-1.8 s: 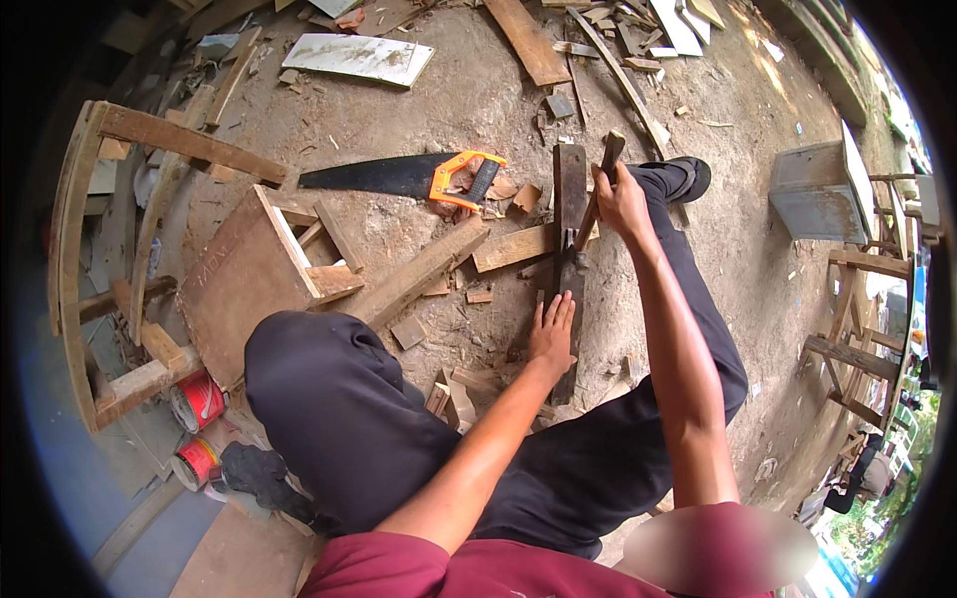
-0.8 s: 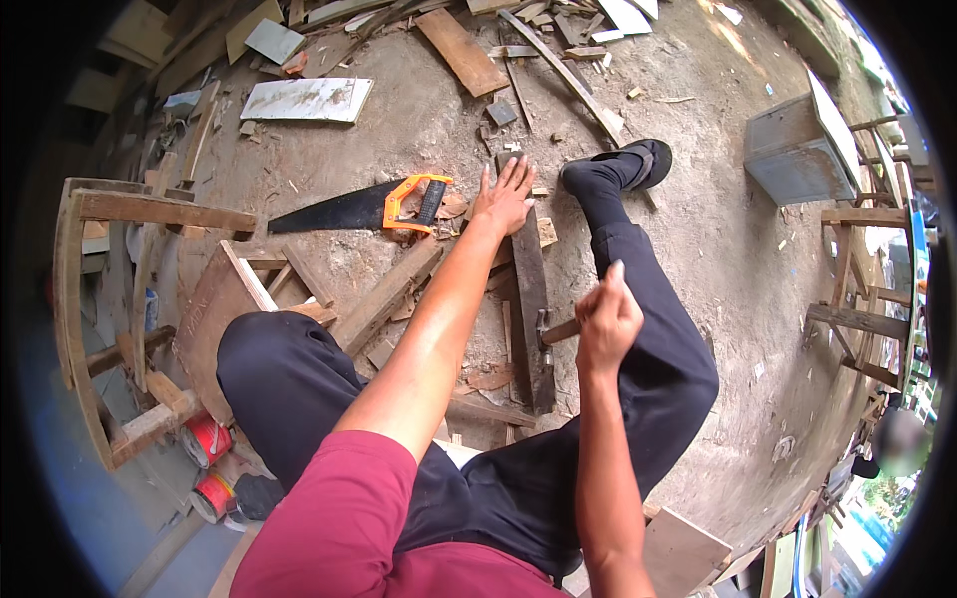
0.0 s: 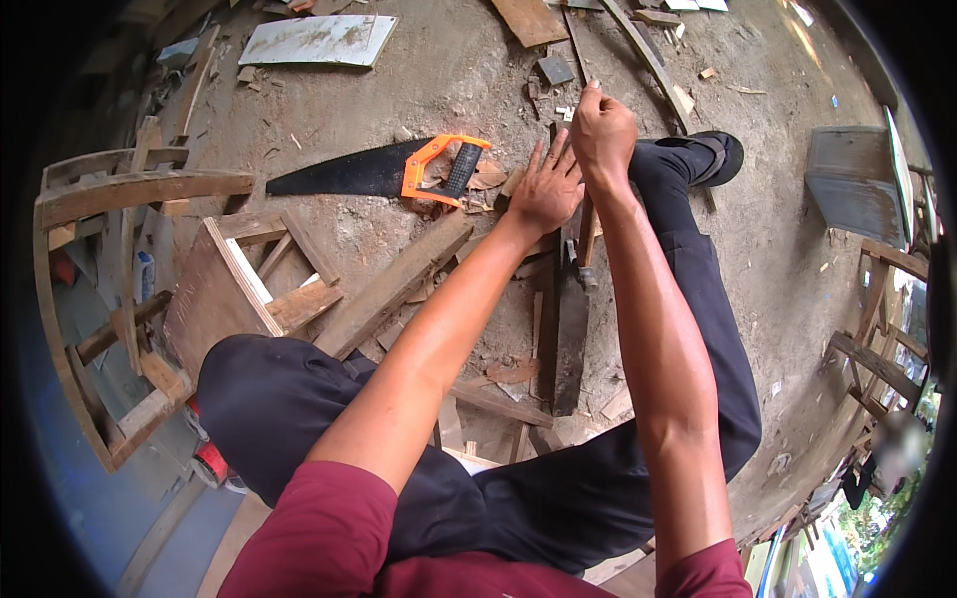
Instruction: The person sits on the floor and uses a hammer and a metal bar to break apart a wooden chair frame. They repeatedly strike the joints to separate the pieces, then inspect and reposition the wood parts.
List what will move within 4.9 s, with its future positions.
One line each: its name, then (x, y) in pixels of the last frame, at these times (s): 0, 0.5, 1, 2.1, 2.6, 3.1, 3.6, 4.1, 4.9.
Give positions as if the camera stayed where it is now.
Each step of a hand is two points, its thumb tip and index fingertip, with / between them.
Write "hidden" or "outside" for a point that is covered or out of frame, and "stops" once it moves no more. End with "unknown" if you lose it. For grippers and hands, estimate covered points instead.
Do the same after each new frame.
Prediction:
claw hammer with wooden handle: (588, 227) (592, 238) (568, 240) (618, 278) (591, 229) (606, 287) (594, 327) (598, 266) (605, 275)
dark brown wooden slat: (571, 269) (574, 275) (568, 277) (571, 271) (568, 271) (569, 274) (554, 316) stops
worn wooden beam with protruding nail: (389, 287) (389, 287) (389, 287) (389, 287) (389, 287) (389, 287) (389, 287) (352, 326) (358, 311)
left hand: (587, 189)/(584, 147) (584, 187)/(593, 156) (583, 191)/(588, 166) (580, 179)/(594, 157) (582, 184)/(594, 161) (576, 186)/(596, 162) (509, 211)/(512, 184) (422, 273)/(424, 254) (404, 279)/(395, 258)
right hand: (596, 78)/(587, 116) (561, 97)/(559, 132) (512, 115)/(519, 137) (684, 217)/(674, 264) (610, 97)/(601, 134) (661, 259)/(636, 275) (572, 355)/(575, 374) (574, 299)/(566, 319) (573, 301)/(566, 316)

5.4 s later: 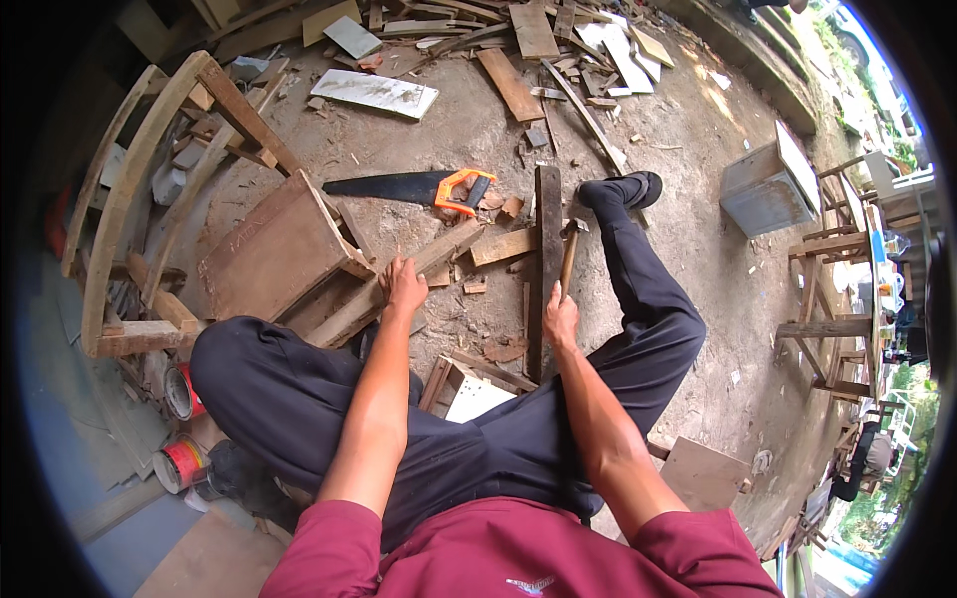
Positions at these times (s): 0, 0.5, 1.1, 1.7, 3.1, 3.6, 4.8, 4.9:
claw hammer with wooden handle: (568, 262) (556, 264) (563, 260) (571, 256) (492, 233) (471, 258) (458, 270) (460, 275)
worn wooden beam with protruding nail: (381, 290) (380, 290) (377, 292) (397, 221) (327, 168) (344, 139) (325, 162) (319, 160)
left hand: (423, 276)/(412, 259) (423, 280)/(411, 264) (420, 290)/(396, 264) (405, 235)/(401, 222) (329, 194)/(339, 170) (347, 152)/(341, 145) (295, 168)/(317, 147) (291, 163)/(313, 145)
right hand: (556, 281)/(550, 305) (549, 284)/(547, 307) (563, 279)/(544, 300) (564, 270)/(547, 287) (464, 283)/(464, 296) (449, 304)/(457, 320) (455, 309)/(458, 322) (456, 314)/(467, 325)

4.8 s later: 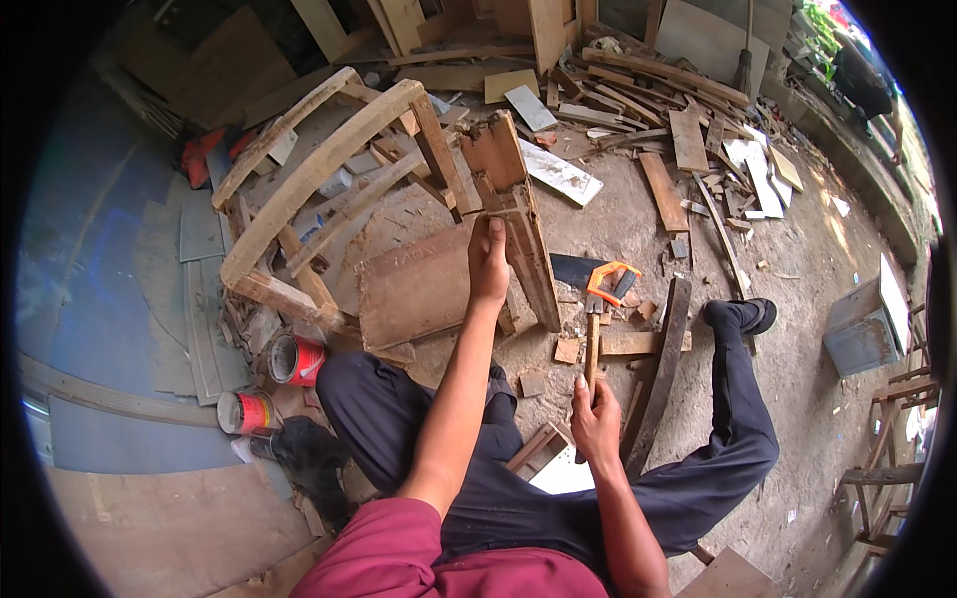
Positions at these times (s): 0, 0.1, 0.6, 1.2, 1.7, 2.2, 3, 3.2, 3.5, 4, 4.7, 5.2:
claw hammer with wooden handle: (592, 347) (590, 352) (597, 376) (599, 375) (622, 362) (628, 359) (625, 357) (624, 359) (626, 358) (627, 360) (587, 353) (582, 355)
worn wooden beam with protruding nail: (516, 224) (513, 221) (494, 223) (513, 239) (530, 232) (558, 240) (551, 239) (562, 240) (572, 230) (577, 210) (516, 255) (532, 248)
left hand: (489, 219)/(506, 208) (487, 214)/(503, 204) (476, 212)/(469, 196) (495, 214)/(492, 208) (510, 212)/(511, 207) (533, 213)/(551, 218) (528, 210)/(545, 215) (545, 217)/(545, 216) (563, 223)/(547, 207) (586, 243)/(553, 204) (545, 244)/(484, 208) (553, 263)/(494, 187)
right hand: (581, 378)/(578, 391) (578, 384)/(581, 397) (585, 393)/(586, 409) (586, 393)/(585, 410) (594, 382)/(596, 397) (605, 378)/(603, 395) (605, 375)/(603, 391) (605, 375)/(604, 393) (607, 376)/(606, 394) (608, 377)/(604, 393) (591, 385)/(578, 384) (589, 375)/(572, 377)

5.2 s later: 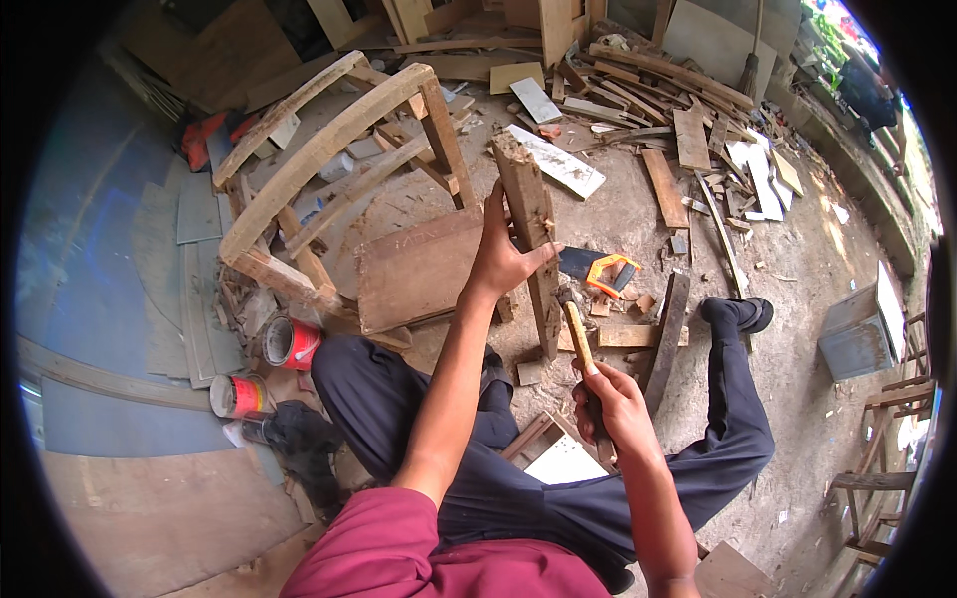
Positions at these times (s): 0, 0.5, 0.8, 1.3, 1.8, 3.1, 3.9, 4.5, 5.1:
claw hammer with wooden handle: (582, 347) (589, 332) (590, 323) (568, 326) (592, 308) (584, 299) (583, 294) (572, 279) (567, 317)
worn wooden beam with protruding nail: (534, 239) (540, 248) (543, 244) (528, 244) (542, 244) (531, 244) (529, 248) (526, 248) (507, 243)
left hand: (554, 255)/(497, 178) (547, 230)/(517, 184) (557, 227)/(522, 187) (534, 173)/(513, 153) (562, 159)/(533, 143) (545, 154)/(521, 139) (538, 153)/(518, 139) (532, 145)/(511, 136) (505, 148)/(484, 139)
right hand: (589, 366)/(571, 369) (606, 351)/(582, 357) (600, 346)/(584, 354) (576, 357)/(568, 359) (588, 339)/(589, 345) (588, 329)/(586, 338) (589, 318)/(590, 329) (580, 317)/(575, 311) (586, 349)/(600, 359)

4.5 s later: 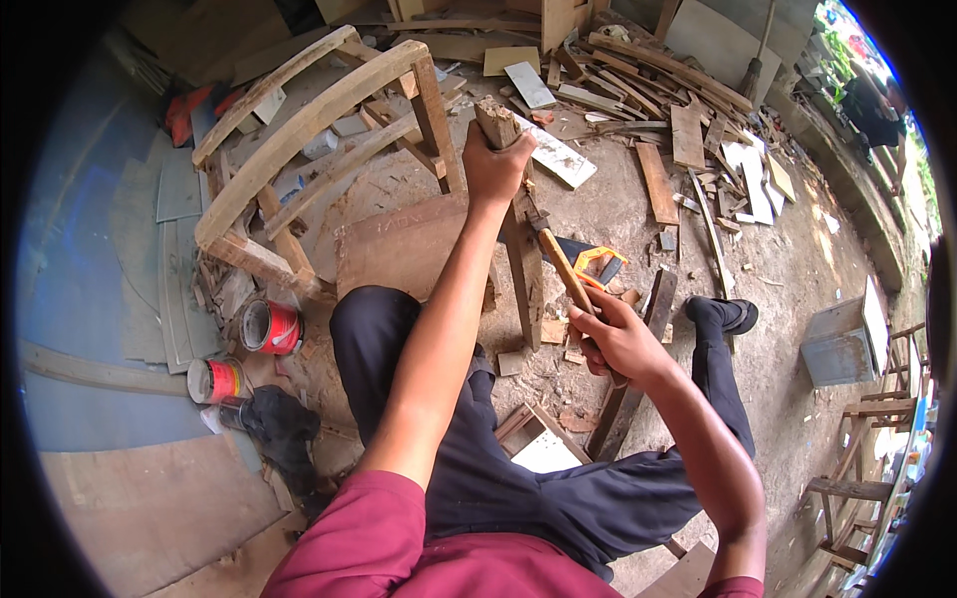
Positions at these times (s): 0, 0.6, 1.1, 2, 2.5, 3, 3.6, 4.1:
claw hammer with wooden handle: (567, 275) (558, 313) (567, 277) (564, 291) (567, 374) (577, 403) (547, 361) (538, 319)
worn wooden beam with protruding nail: (520, 239) (510, 238) (523, 238) (532, 252) (546, 311) (593, 349) (519, 276) (511, 238)
left hand: (534, 133)/(513, 121) (506, 133)/(484, 122) (527, 142)/(502, 127) (555, 153)/(533, 136) (584, 221)/(559, 187) (623, 246)/(604, 203) (576, 201)/(563, 163) (547, 181)/(534, 153)
right hand: (573, 315)/(567, 307) (577, 347)/(590, 357) (586, 310)/(601, 329) (573, 344)/(589, 345) (560, 414)/(579, 409) (562, 432)/(577, 424) (534, 401)/(554, 392) (521, 370)/(535, 374)

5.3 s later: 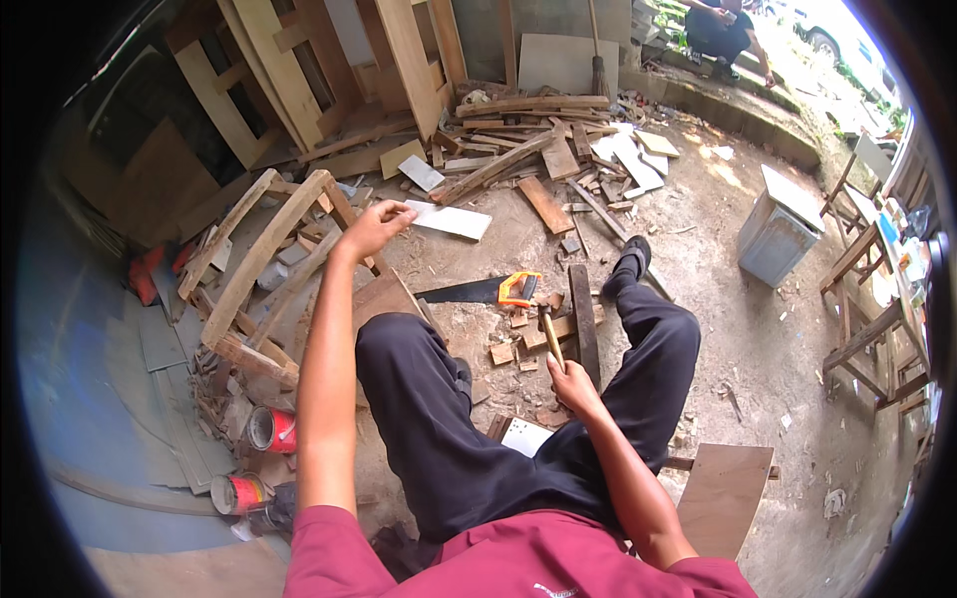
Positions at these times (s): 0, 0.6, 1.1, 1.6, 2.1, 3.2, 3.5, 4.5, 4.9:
claw hammer with wooden handle: (552, 338) (552, 220) (539, 196) (546, 192) (546, 192) (546, 192) (546, 192) hidden hidden
long curved light wooden plank: (532, 103) (532, 103) (532, 103) (532, 103) (524, 101) (507, 113) (502, 142) (386, 285) (396, 296)
left hand: (423, 218)/(419, 217) (477, 240)/(467, 238) (504, 177)/(497, 165) (507, 166)/(486, 174) (514, 176)/(492, 184) (510, 180)/(491, 184) (506, 171)/(492, 162) (352, 326)/(335, 325) (356, 339)/(349, 348)
right hand: (553, 356)/(559, 378) (562, 235)/(575, 241) (553, 204)/(558, 198) (548, 176)/(547, 166) (528, 115)/(529, 107) (530, 114)/(523, 100) (547, 143)/(534, 124) (428, 277)/(396, 263) (405, 319)/(372, 300)

